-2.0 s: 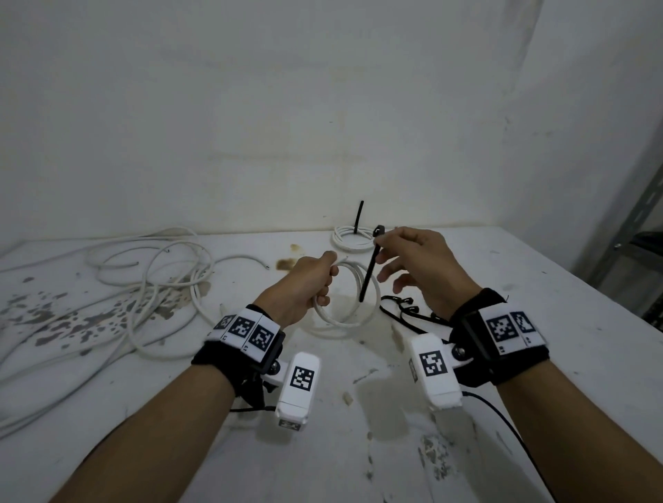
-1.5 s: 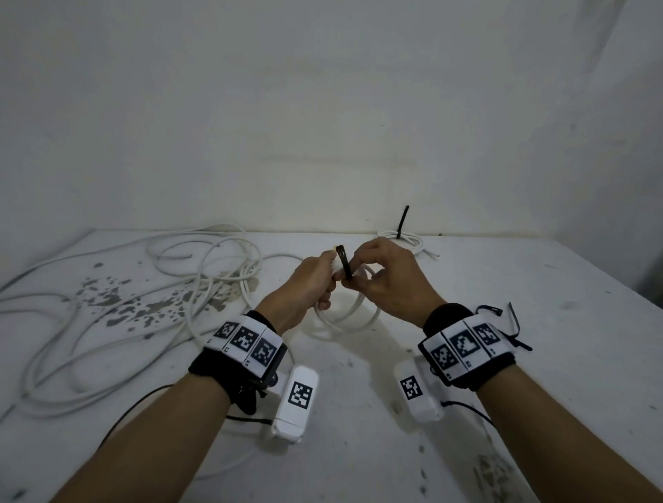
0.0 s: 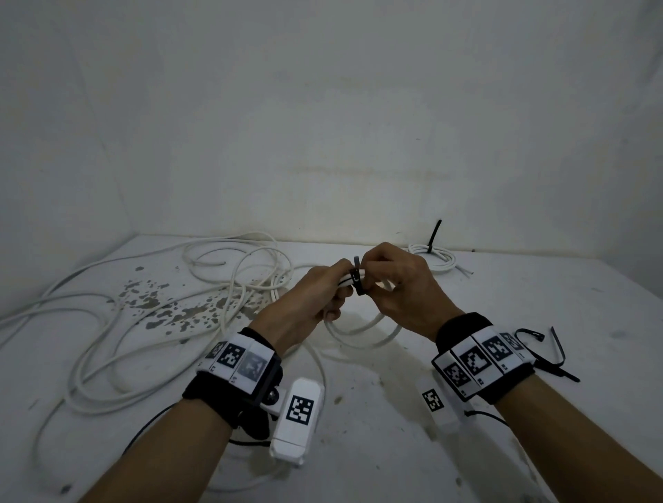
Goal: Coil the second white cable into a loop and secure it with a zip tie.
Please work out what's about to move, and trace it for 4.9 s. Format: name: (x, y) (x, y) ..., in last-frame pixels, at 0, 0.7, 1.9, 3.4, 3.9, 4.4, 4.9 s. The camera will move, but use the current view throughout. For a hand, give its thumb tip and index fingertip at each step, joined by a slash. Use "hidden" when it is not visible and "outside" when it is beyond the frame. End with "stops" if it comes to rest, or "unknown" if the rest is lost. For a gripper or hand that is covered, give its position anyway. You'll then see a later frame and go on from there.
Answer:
coiled white cable: (363, 312) (356, 312) (328, 274) (302, 285) (304, 288) (314, 290) (318, 291)
black zip tie: (357, 277) (351, 263) (332, 226) (325, 241) (328, 243) (333, 245) (339, 245)
left hand: (351, 267)/(351, 282) (344, 264)/(359, 265) (324, 223)/(336, 226) (315, 238)/(326, 233) (320, 235)/(331, 238) (329, 233)/(343, 234) (327, 241)/(338, 239)
right hand: (365, 284)/(370, 287) (350, 285)/(359, 283) (334, 222)/(342, 205) (332, 234)/(327, 223) (333, 232)/(325, 227) (339, 229)/(337, 237) (349, 219)/(352, 231)

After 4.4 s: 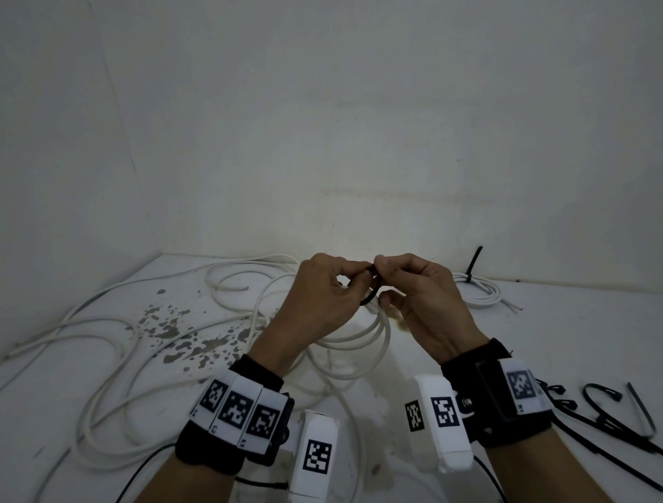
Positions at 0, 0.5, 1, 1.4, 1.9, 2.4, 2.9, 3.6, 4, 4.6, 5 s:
coiled white cable: (349, 334) (354, 335) (375, 330) (384, 324) (385, 325) (392, 323) (385, 318) (374, 292) (370, 284) (367, 283) (368, 278)
black zip tie: (372, 282) (378, 281) (387, 274) (397, 269) (396, 273) (411, 270) (394, 262) (379, 260) (376, 251) (371, 252) (367, 247)
left hand: (368, 268)/(384, 269) (365, 277)/(378, 275) (372, 267)/(382, 264) (376, 258)/(381, 276) (386, 260)/(381, 282) (390, 269)/(401, 285) (372, 263)/(390, 274) (359, 247)/(379, 250) (358, 238)/(370, 245) (357, 235)/(366, 241) (349, 232)/(366, 231)
right hand: (379, 264)/(376, 272) (390, 253)/(395, 266) (404, 239)/(406, 255) (411, 235)/(415, 248) (418, 236)/(422, 252) (445, 229)/(450, 240) (428, 218)/(430, 230) (393, 254)/(383, 264) (389, 246)/(383, 255) (381, 238)/(369, 250) (377, 240)/(359, 249)

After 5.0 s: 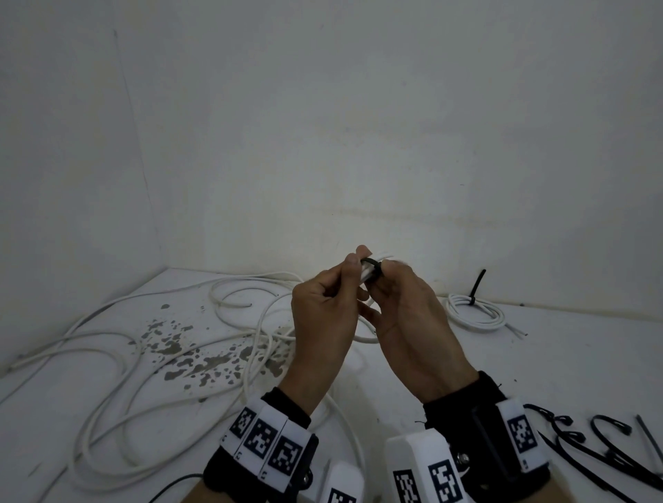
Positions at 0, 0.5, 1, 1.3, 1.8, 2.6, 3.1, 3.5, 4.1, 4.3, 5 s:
coiled white cable: (373, 301) (400, 299) (382, 313) (357, 328) (358, 330) (358, 319) (351, 296) (358, 299) (364, 296) (352, 305) (359, 323)
black zip tie: (372, 271) (363, 275) (356, 277) (362, 305) (354, 286) (339, 275) (319, 259) (332, 254) (345, 259) (349, 271) (337, 285)
left hand: (354, 255)/(372, 254) (345, 257)/(356, 280) (337, 257)/(346, 277) (333, 260)/(335, 285) (338, 259)/(336, 287) (315, 248)/(316, 283) (305, 251)/(317, 272) (318, 254)/(325, 268) (327, 251)/(338, 270) (324, 244)/(331, 273) (335, 239)/(343, 278)
right hand: (382, 264)/(364, 272) (374, 276)/(338, 277) (366, 276)/(333, 285) (360, 299)/(350, 312) (359, 285)/(381, 310) (364, 281)/(382, 293) (329, 326)/(318, 318) (330, 306)/(326, 305) (318, 308)/(319, 304) (370, 283)/(375, 284) (365, 271)/(355, 286)

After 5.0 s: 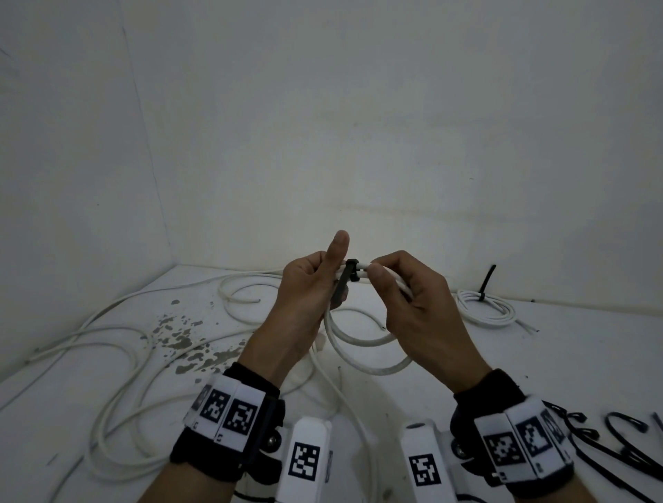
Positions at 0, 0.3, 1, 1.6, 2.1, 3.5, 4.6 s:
coiled white cable: (369, 317) (367, 317) (356, 296) (359, 289) (367, 317) (370, 322) (356, 320)
black zip tie: (346, 279) (362, 277) (345, 261) (348, 260) (357, 286) (358, 301) (363, 315)
left hand: (345, 233)/(353, 273) (330, 225)/(353, 271) (337, 245)/(339, 267) (338, 248)/(342, 265) (356, 244)/(351, 270) (354, 251)/(352, 265) (339, 263)/(342, 301)
right hand: (375, 265)/(365, 280) (374, 262)/(365, 277) (332, 316)/(355, 314) (323, 322)/(336, 328) (386, 257)/(370, 274) (360, 279)/(357, 263) (357, 293)/(347, 307)

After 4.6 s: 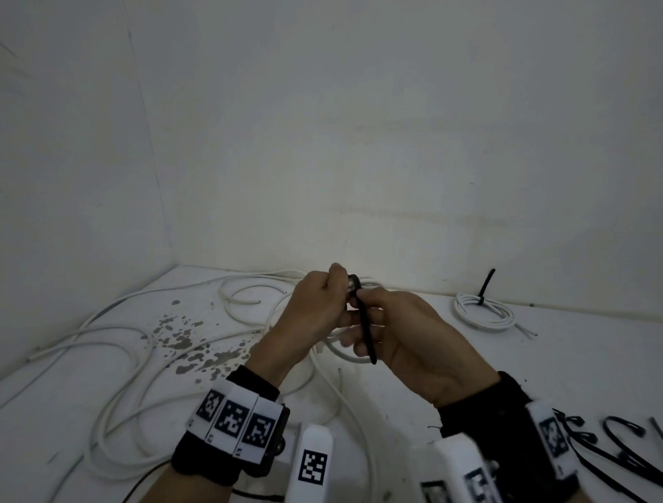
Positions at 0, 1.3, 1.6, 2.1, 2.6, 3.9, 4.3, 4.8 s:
coiled white cable: (357, 322) (367, 306) (380, 314) (375, 317) (377, 310) (366, 315) (356, 315) (355, 314)
black zip tie: (365, 316) (352, 291) (364, 300) (366, 303) (381, 302) (360, 312) (367, 302) (368, 283)
left hand: (341, 265)/(343, 302) (345, 259)/(345, 281) (355, 267)/(367, 286) (353, 270)/(355, 292) (355, 262)/(390, 286) (344, 264)/(334, 293) (348, 263)/(339, 301) (353, 267)/(345, 301)
right hand: (358, 294)/(349, 308) (406, 244)/(385, 275) (397, 264)/(401, 287) (395, 261)/(403, 296) (422, 259)/(426, 304) (412, 257)/(405, 289) (366, 292)/(357, 297) (372, 286)/(379, 300)

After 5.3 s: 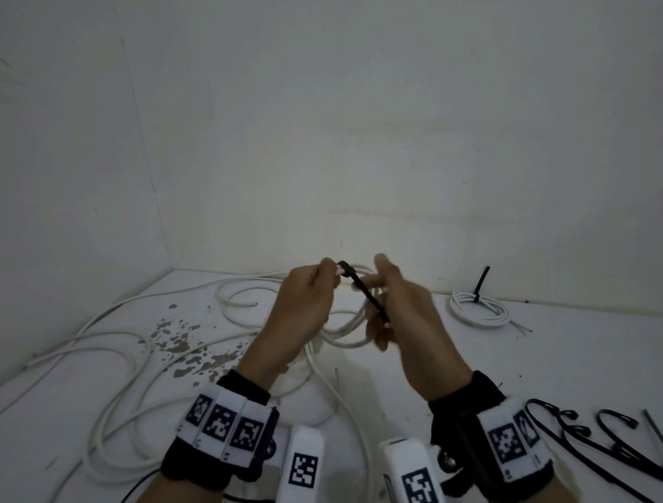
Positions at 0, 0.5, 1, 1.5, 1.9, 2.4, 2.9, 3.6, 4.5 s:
coiled white cable: (350, 306) (341, 287) (351, 290) (349, 288) (353, 295) (358, 307) (351, 295) (351, 302) (354, 308)
black zip tie: (364, 290) (329, 279) (343, 280) (339, 283) (349, 285) (353, 300) (350, 288) (360, 276) (366, 291)
left hand: (328, 259)/(337, 291) (307, 259)/(299, 272) (313, 255)/(315, 270) (312, 254)/(316, 270) (316, 259)/(320, 278) (326, 265)/(325, 289) (325, 257)/(334, 285) (339, 261)/(329, 293) (360, 274)/(370, 303)
right hand: (376, 262)/(358, 289) (390, 274)/(359, 276) (377, 279)/(378, 285) (374, 278)/(380, 274) (383, 298)/(386, 283) (375, 291)/(395, 293) (364, 278)/(367, 281) (362, 288)/(357, 295) (374, 294)/(378, 309)

